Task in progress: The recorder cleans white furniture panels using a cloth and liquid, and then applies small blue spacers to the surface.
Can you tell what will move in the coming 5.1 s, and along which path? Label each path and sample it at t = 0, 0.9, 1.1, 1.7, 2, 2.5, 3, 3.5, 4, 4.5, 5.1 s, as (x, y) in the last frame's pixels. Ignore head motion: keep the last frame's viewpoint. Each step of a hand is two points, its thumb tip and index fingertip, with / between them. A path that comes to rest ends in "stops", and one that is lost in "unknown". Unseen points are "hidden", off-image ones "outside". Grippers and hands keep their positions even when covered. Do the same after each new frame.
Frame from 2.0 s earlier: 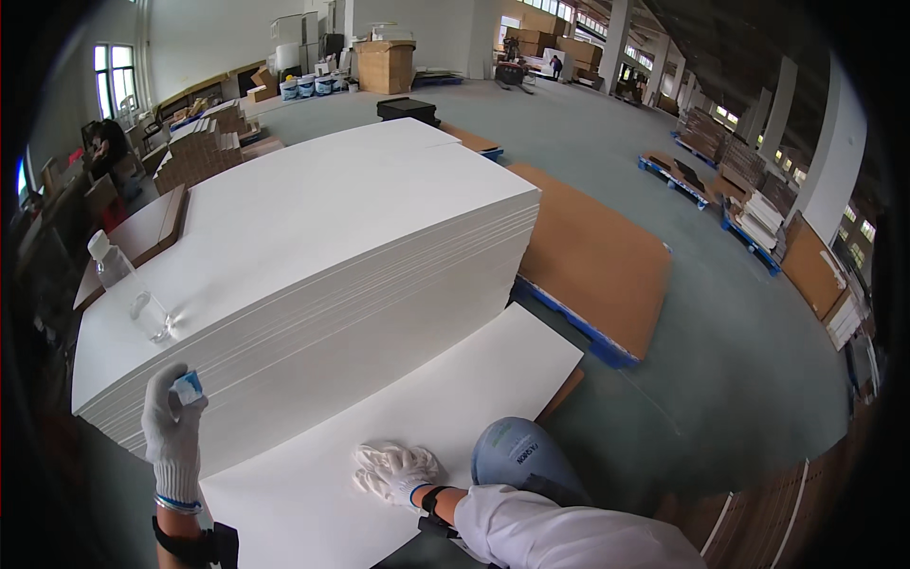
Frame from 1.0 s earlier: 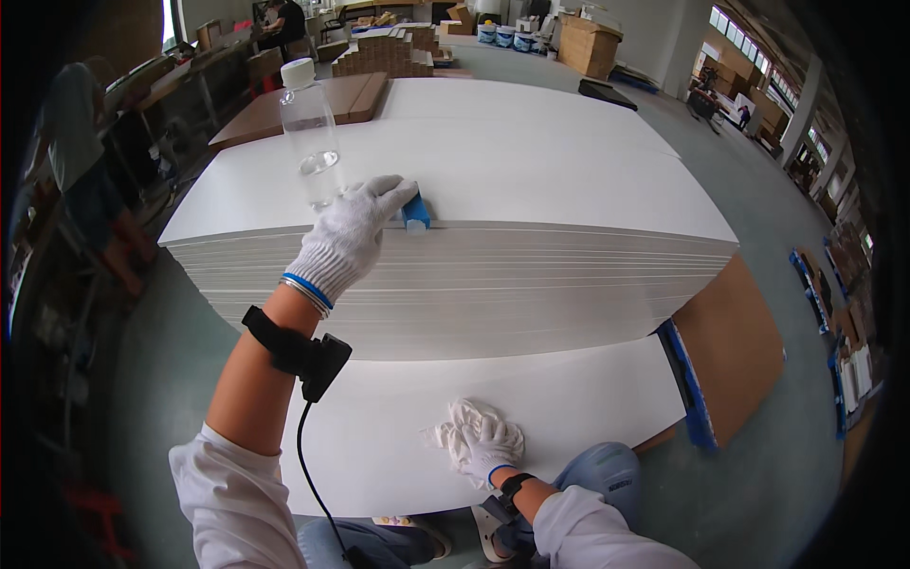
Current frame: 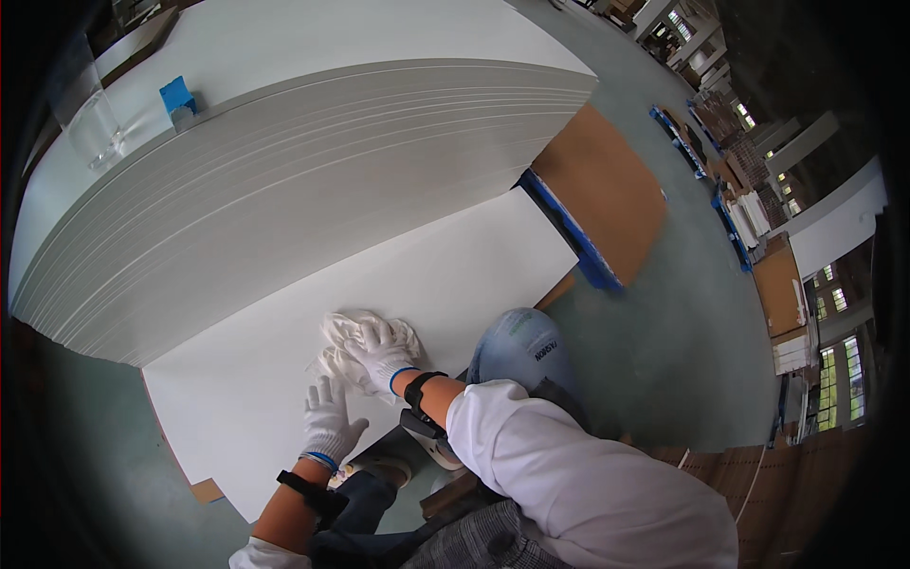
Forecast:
white cleaning cloth: (367, 346) (421, 397) (417, 388) (432, 323) (452, 321) (387, 364) (411, 384) (415, 417) (412, 383) (412, 284) (315, 371)
white drilled furniture panel: (367, 339) (380, 333) (377, 312) (369, 310) (399, 346) (374, 305) (378, 312) (386, 345) (382, 343) (358, 351) (358, 351)
left hand: (363, 426)/(334, 383) (350, 429)/(344, 395) (339, 430)/(339, 388) (297, 404)/(295, 395) (301, 419)/(297, 409) (267, 338)/(244, 345) (256, 314)/(236, 332) (274, 326)/(258, 341) (278, 330)/(259, 318) (329, 363)/(300, 345) (286, 368)/(263, 363)
right hand: (369, 383)/(351, 342) (423, 375)/(415, 384) (427, 345)/(416, 365) (450, 282)/(431, 290) (465, 276)/(437, 289) (417, 366)/(416, 363) (410, 388)/(409, 387) (426, 423)/(422, 415) (412, 336)/(401, 346) (423, 304)/(425, 270) (350, 390)/(335, 378)

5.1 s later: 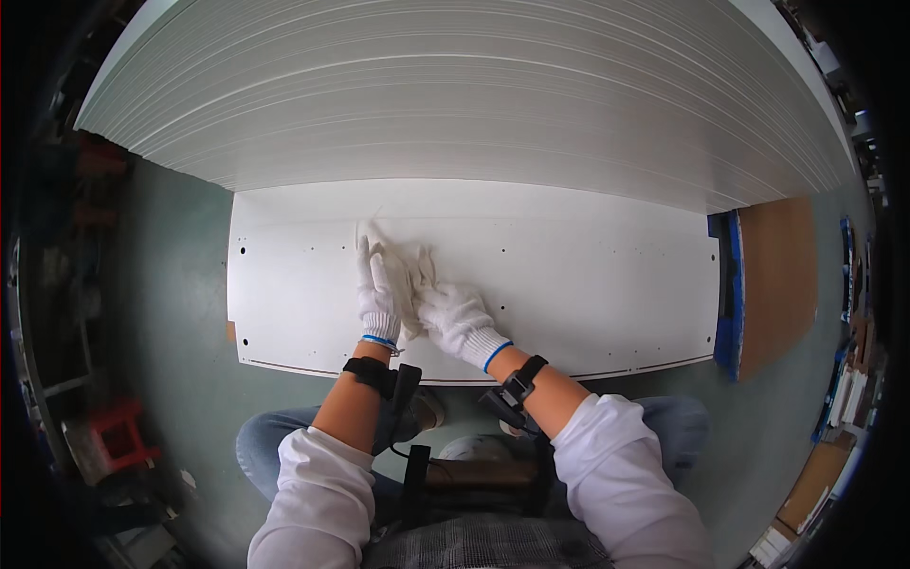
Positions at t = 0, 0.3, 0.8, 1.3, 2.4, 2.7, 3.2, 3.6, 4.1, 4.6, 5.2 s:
white cleaning cloth: (408, 282) (518, 265) (424, 280) (429, 279) (425, 306) (454, 355) (456, 335) (664, 304) (525, 366) (524, 359) (537, 354)
white drilled furniture panel: (483, 279) (483, 279) (483, 279) (483, 279) (483, 279) (483, 279) (483, 279) (483, 279) (483, 279) (478, 255) (478, 249)
left hand: (378, 264)/(356, 245) (352, 258)/(335, 249) (375, 247)/(353, 222) (242, 258)/(223, 248) (133, 383)/(174, 333) (355, 319)/(373, 318) (399, 347)/(372, 311) unknown
right hand: (432, 322)/(425, 300) (533, 254)/(535, 235) (414, 308)/(408, 259) (427, 305)/(414, 265) (419, 329)/(404, 297) (443, 361)/(437, 337) (447, 341)/(447, 314) (658, 298)/(663, 285) (542, 338)/(523, 345) (517, 369)/(520, 350) (523, 358)/(527, 337)

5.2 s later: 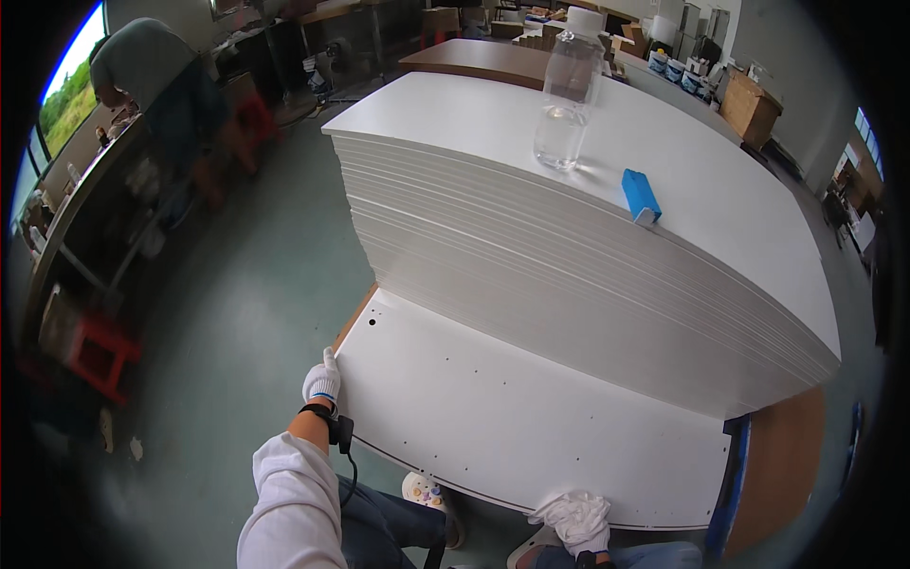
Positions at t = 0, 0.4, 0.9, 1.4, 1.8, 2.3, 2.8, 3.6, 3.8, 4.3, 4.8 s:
white cleaning cloth: (573, 516) (581, 519) outside (737, 477) (801, 317) hidden hidden hidden hidden hidden hidden
white drilled furniture panel: (540, 427) (542, 409) (583, 420) (604, 236) (564, 216) (321, 113) (83, 295) hidden hidden hidden hidden
left hand: (327, 348)/(328, 373) (258, 324)/(279, 348) (148, 357)/(183, 339) (159, 344)/(188, 317) (142, 368)/(163, 338) unknown
right hand: (562, 517)/(569, 502) (555, 516)/(560, 504) outside (678, 460)/(643, 455) (644, 236)/(582, 263) unknown

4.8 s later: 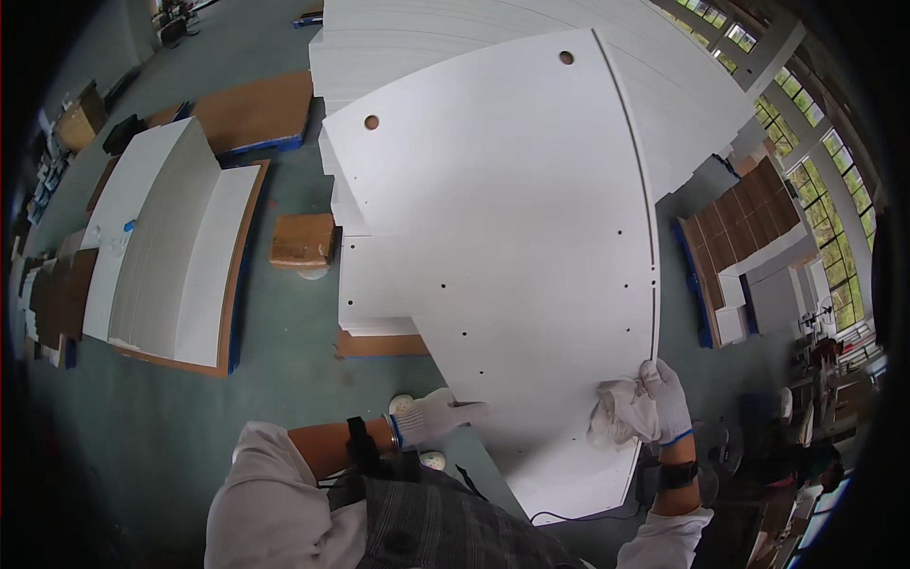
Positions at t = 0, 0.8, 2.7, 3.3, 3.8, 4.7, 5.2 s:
white cleaning cloth: (624, 413) (469, 303) (560, 348) (555, 338) (570, 336) (625, 327) (623, 324)
white drilled furniture panel: (533, 334) (448, 368) (478, 307) (478, 297) (482, 320) (472, 330) (472, 331)
left hand: (484, 409)/(490, 401) (438, 393)/(448, 395) (372, 348)/(351, 354) (368, 334)/(346, 342) (325, 329)/(312, 330) (297, 330)/(287, 340) (291, 327)/(286, 337)
right hand: (649, 364)/(635, 371) (427, 286)/(442, 294) (559, 337)/(550, 336) (560, 319)/(550, 322) (571, 327)/(575, 330) (629, 306)/(632, 313) (627, 304)/(628, 311)

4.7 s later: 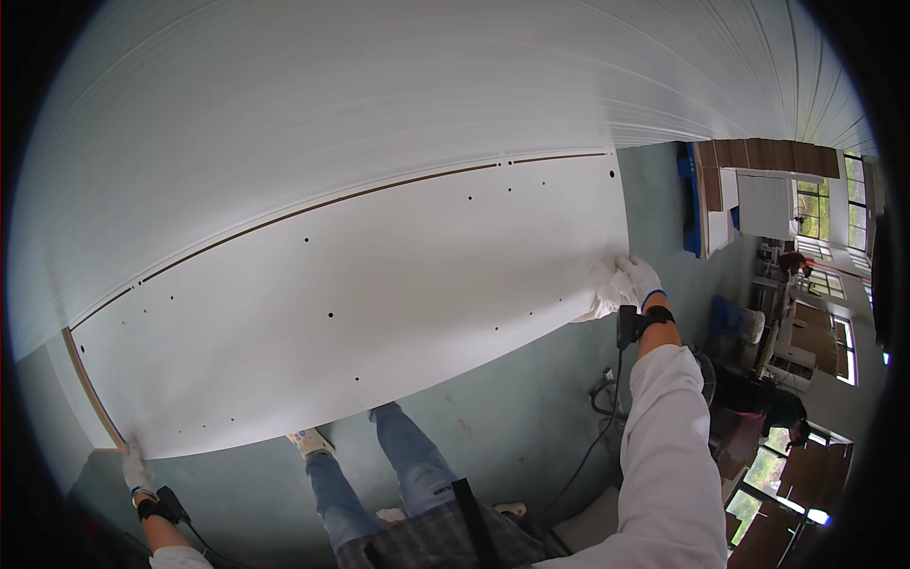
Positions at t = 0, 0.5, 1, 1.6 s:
white cleaning cloth: (607, 289) (606, 287) (607, 285) (587, 298)
white drilled furniture panel: (341, 306) (342, 309) (347, 307) (353, 278)
right hand: (619, 256)/(621, 259) (618, 254)/(615, 259) (621, 253)/(618, 259) (593, 270)/(595, 275)

